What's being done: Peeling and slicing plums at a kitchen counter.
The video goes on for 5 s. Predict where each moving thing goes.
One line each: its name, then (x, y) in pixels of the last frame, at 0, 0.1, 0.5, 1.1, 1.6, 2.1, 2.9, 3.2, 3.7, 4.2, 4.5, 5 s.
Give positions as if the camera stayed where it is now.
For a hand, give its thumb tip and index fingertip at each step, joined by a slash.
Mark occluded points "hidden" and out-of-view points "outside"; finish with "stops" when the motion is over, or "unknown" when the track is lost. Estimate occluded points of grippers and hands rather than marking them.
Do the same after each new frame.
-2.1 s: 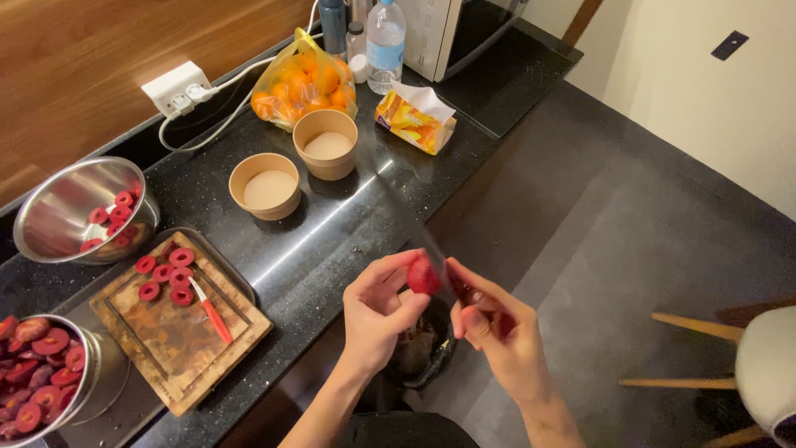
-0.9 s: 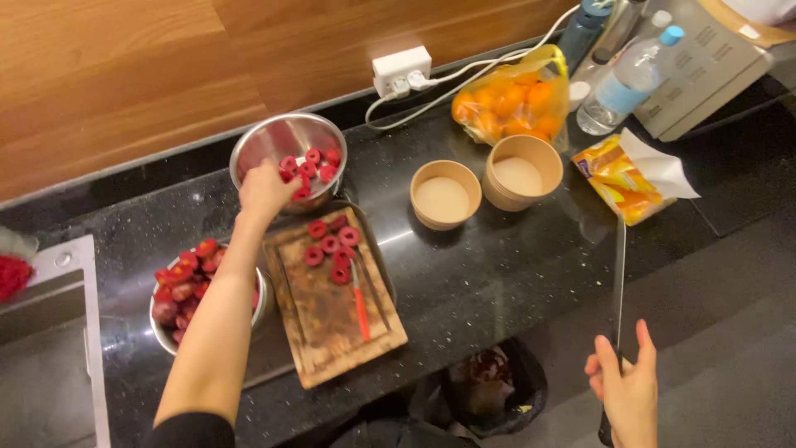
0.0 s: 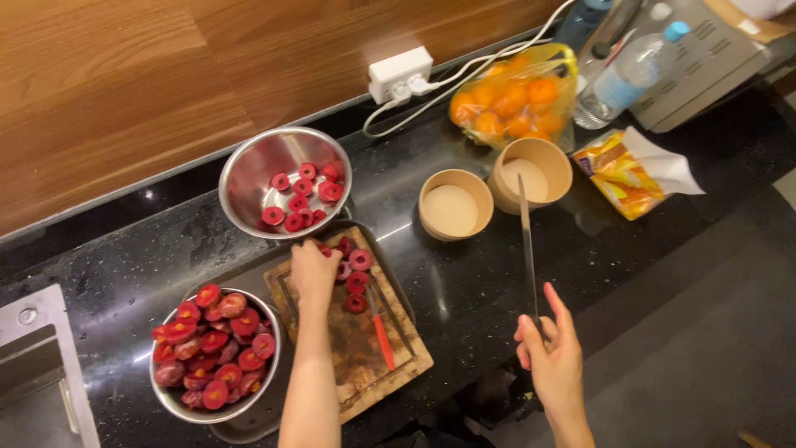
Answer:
large black-handled kitchen knife: (530, 264) (536, 264) (560, 352) outside outside (613, 428) outside outside outside (640, 424) outside (633, 437)
red plum half: (323, 250) (321, 247) (732, 422) outside outside outside outside outside outside outside outside outside
left hand: (338, 252)/(317, 248) (330, 242)/(314, 237) (574, 339)/(565, 304) (670, 425)/(651, 378) (654, 443)/(654, 403) outside/(672, 423) outside outside outside outside/(716, 439) outside/(690, 407) outside/(695, 423)
right hand: (523, 321)/(547, 286) (532, 328)/(553, 288) (643, 427)/(646, 358) outside outside outside outside outside outside outside outside outside

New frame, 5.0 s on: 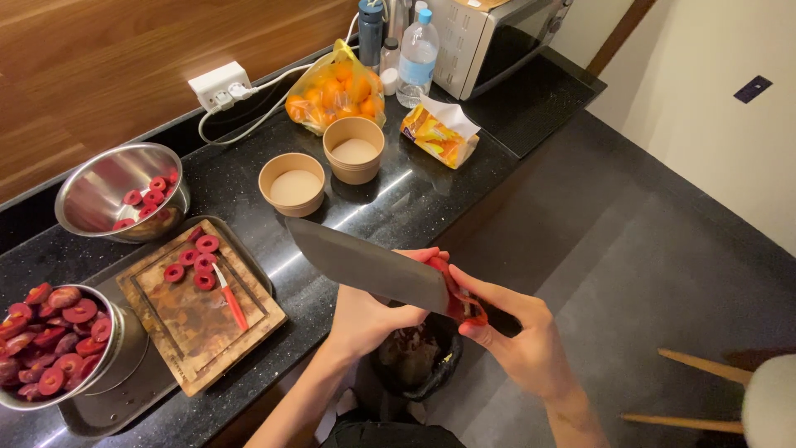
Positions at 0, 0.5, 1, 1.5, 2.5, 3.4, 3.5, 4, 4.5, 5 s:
large black-handled kitchen knife: (383, 274) (397, 273) (378, 283) (385, 281) (384, 295) (381, 286) (382, 282) (390, 253) (393, 250) (397, 269)
left hand: (428, 305)/(433, 253) (429, 311)/(443, 265) (433, 301)/(445, 245) (432, 300)/(447, 255) (426, 282)/(445, 263) (430, 282)/(441, 250) (430, 282)/(439, 249) (438, 288)/(441, 261) (440, 292)/(445, 266) (448, 288)/(451, 260)

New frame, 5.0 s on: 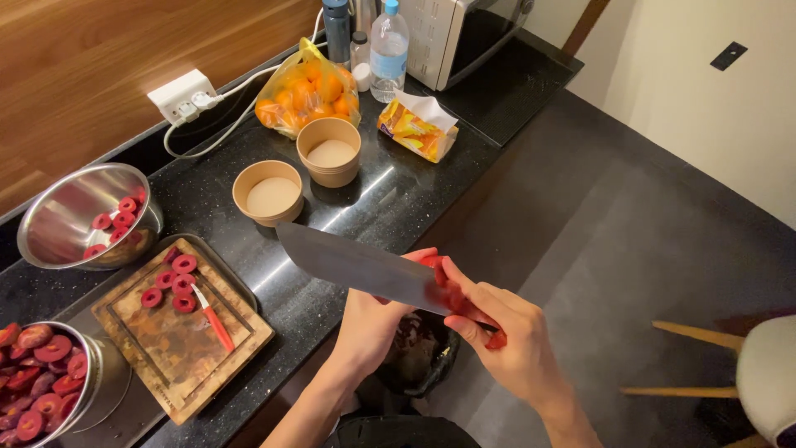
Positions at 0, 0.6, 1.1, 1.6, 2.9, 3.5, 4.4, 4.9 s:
large black-handled kitchen knife: (376, 271) (379, 265) (383, 251) (380, 285) (451, 289) (443, 244) (328, 215) (212, 252)
red plum half: (430, 268) (431, 269) (438, 266) (436, 274) (391, 289) (93, 260) hidden hidden
red plum half: (152, 297) (152, 297) (152, 297) (152, 297) (152, 297) (152, 297) (197, 298) (295, 251)
left hand: (429, 285)/(432, 256) (425, 287)/(430, 263) (431, 292)/(433, 266) (432, 296)/(436, 262) (369, 288)/(395, 269) (116, 246)/(103, 245) (208, 313)/(188, 285) (278, 250)/(294, 238)
right hand: (442, 322)/(450, 259) (451, 320)/(452, 265) (451, 315)/(454, 264) (441, 334)/(455, 270) (463, 306)/(465, 295) (444, 291)/(473, 248) (332, 269)/(352, 231) (275, 283)/(284, 238)

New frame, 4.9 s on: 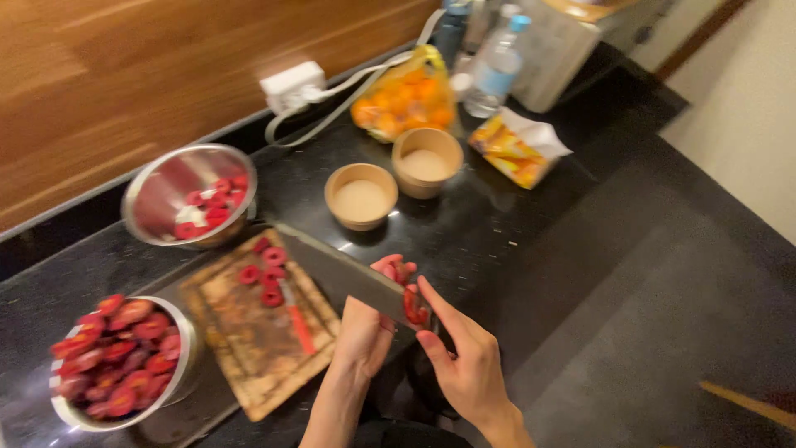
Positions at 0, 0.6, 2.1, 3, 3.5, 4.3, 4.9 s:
large black-handled kitchen knife: (354, 277) (512, 326) (490, 336) (510, 332) (506, 317) (497, 306) (494, 323)
red plum half: (397, 271) (525, 318) (543, 340) (560, 332) (573, 322) (563, 334) (546, 317)
left hand: (382, 269)/(394, 257) (519, 317)/(520, 303) (540, 340)/(559, 328) (554, 369)/(560, 313) (587, 386)/(584, 303) (553, 358)/(576, 321) (552, 362)/(552, 302)
right hand: (418, 323)/(425, 274) (582, 392)/(584, 332) (594, 397)/(562, 339) (610, 408)/(585, 329) (593, 389)/(585, 325) (585, 380)/(560, 362) (570, 383)/(577, 341)

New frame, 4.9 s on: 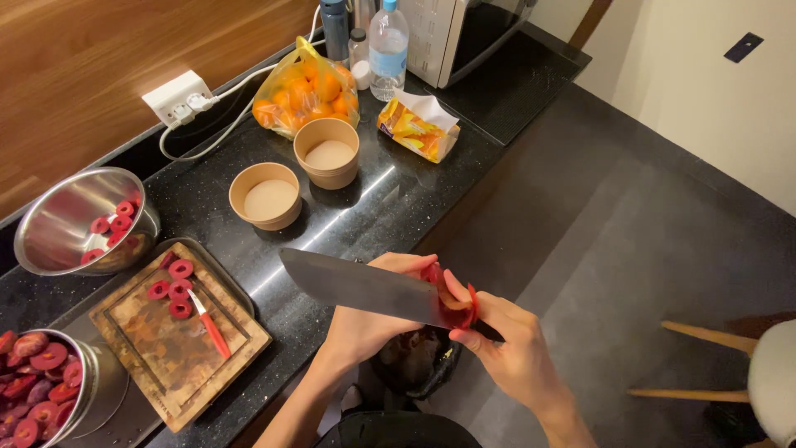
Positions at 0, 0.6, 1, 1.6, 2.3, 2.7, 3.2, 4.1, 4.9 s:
large black-handled kitchen knife: (377, 290) (388, 276) (393, 276) (382, 290) (388, 283) (379, 296) (386, 278) (377, 297) (377, 294)
red plum half: (432, 275) (440, 285) (441, 290) (442, 284) (443, 289) (436, 284) stops
left hand: (434, 317)/(429, 259) (430, 315)/(437, 274) (430, 321)/(443, 278) (435, 313)/(434, 266) (433, 315)/(439, 280) (439, 325)/(433, 270) (423, 317)/(424, 289) (431, 315)/(432, 272) (428, 296)/(442, 272)
right hand: (452, 334)/(460, 293) (466, 330)/(455, 291) (473, 326)/(456, 299) (460, 335)/(462, 275) (468, 333)/(460, 292) (455, 343)/(461, 285) (464, 341)/(454, 287) (451, 338)/(455, 281) (453, 336)/(457, 281)

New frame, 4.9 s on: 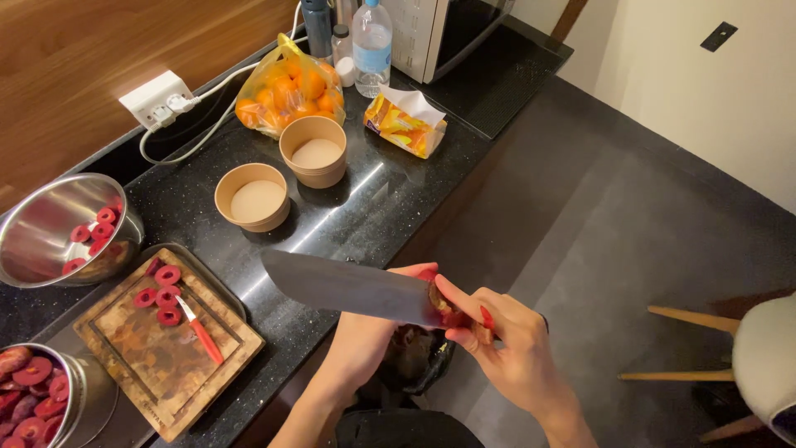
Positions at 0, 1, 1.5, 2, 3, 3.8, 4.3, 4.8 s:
large black-handled kitchen knife: (367, 292) (376, 256) (373, 274) (381, 262) (380, 283) (461, 274) (450, 295) (446, 299)
red plum half: (427, 280) (433, 266) (429, 271) (434, 270) (438, 272) (457, 286) (365, 300) (227, 340)
left hand: (418, 293)/(431, 269) (429, 298)/(427, 265) (428, 288)/(432, 258) (425, 293)/(434, 270) (438, 303)/(435, 259) (454, 305)/(443, 269) (358, 312)/(363, 289) (208, 355)/(227, 334)
right hand: (444, 331)/(446, 276) (453, 316)/(450, 266) (443, 328)/(445, 272) (456, 330)/(455, 272) (453, 336)/(465, 270) (474, 315)/(460, 284) (468, 296)/(462, 313) (454, 288)/(442, 321)

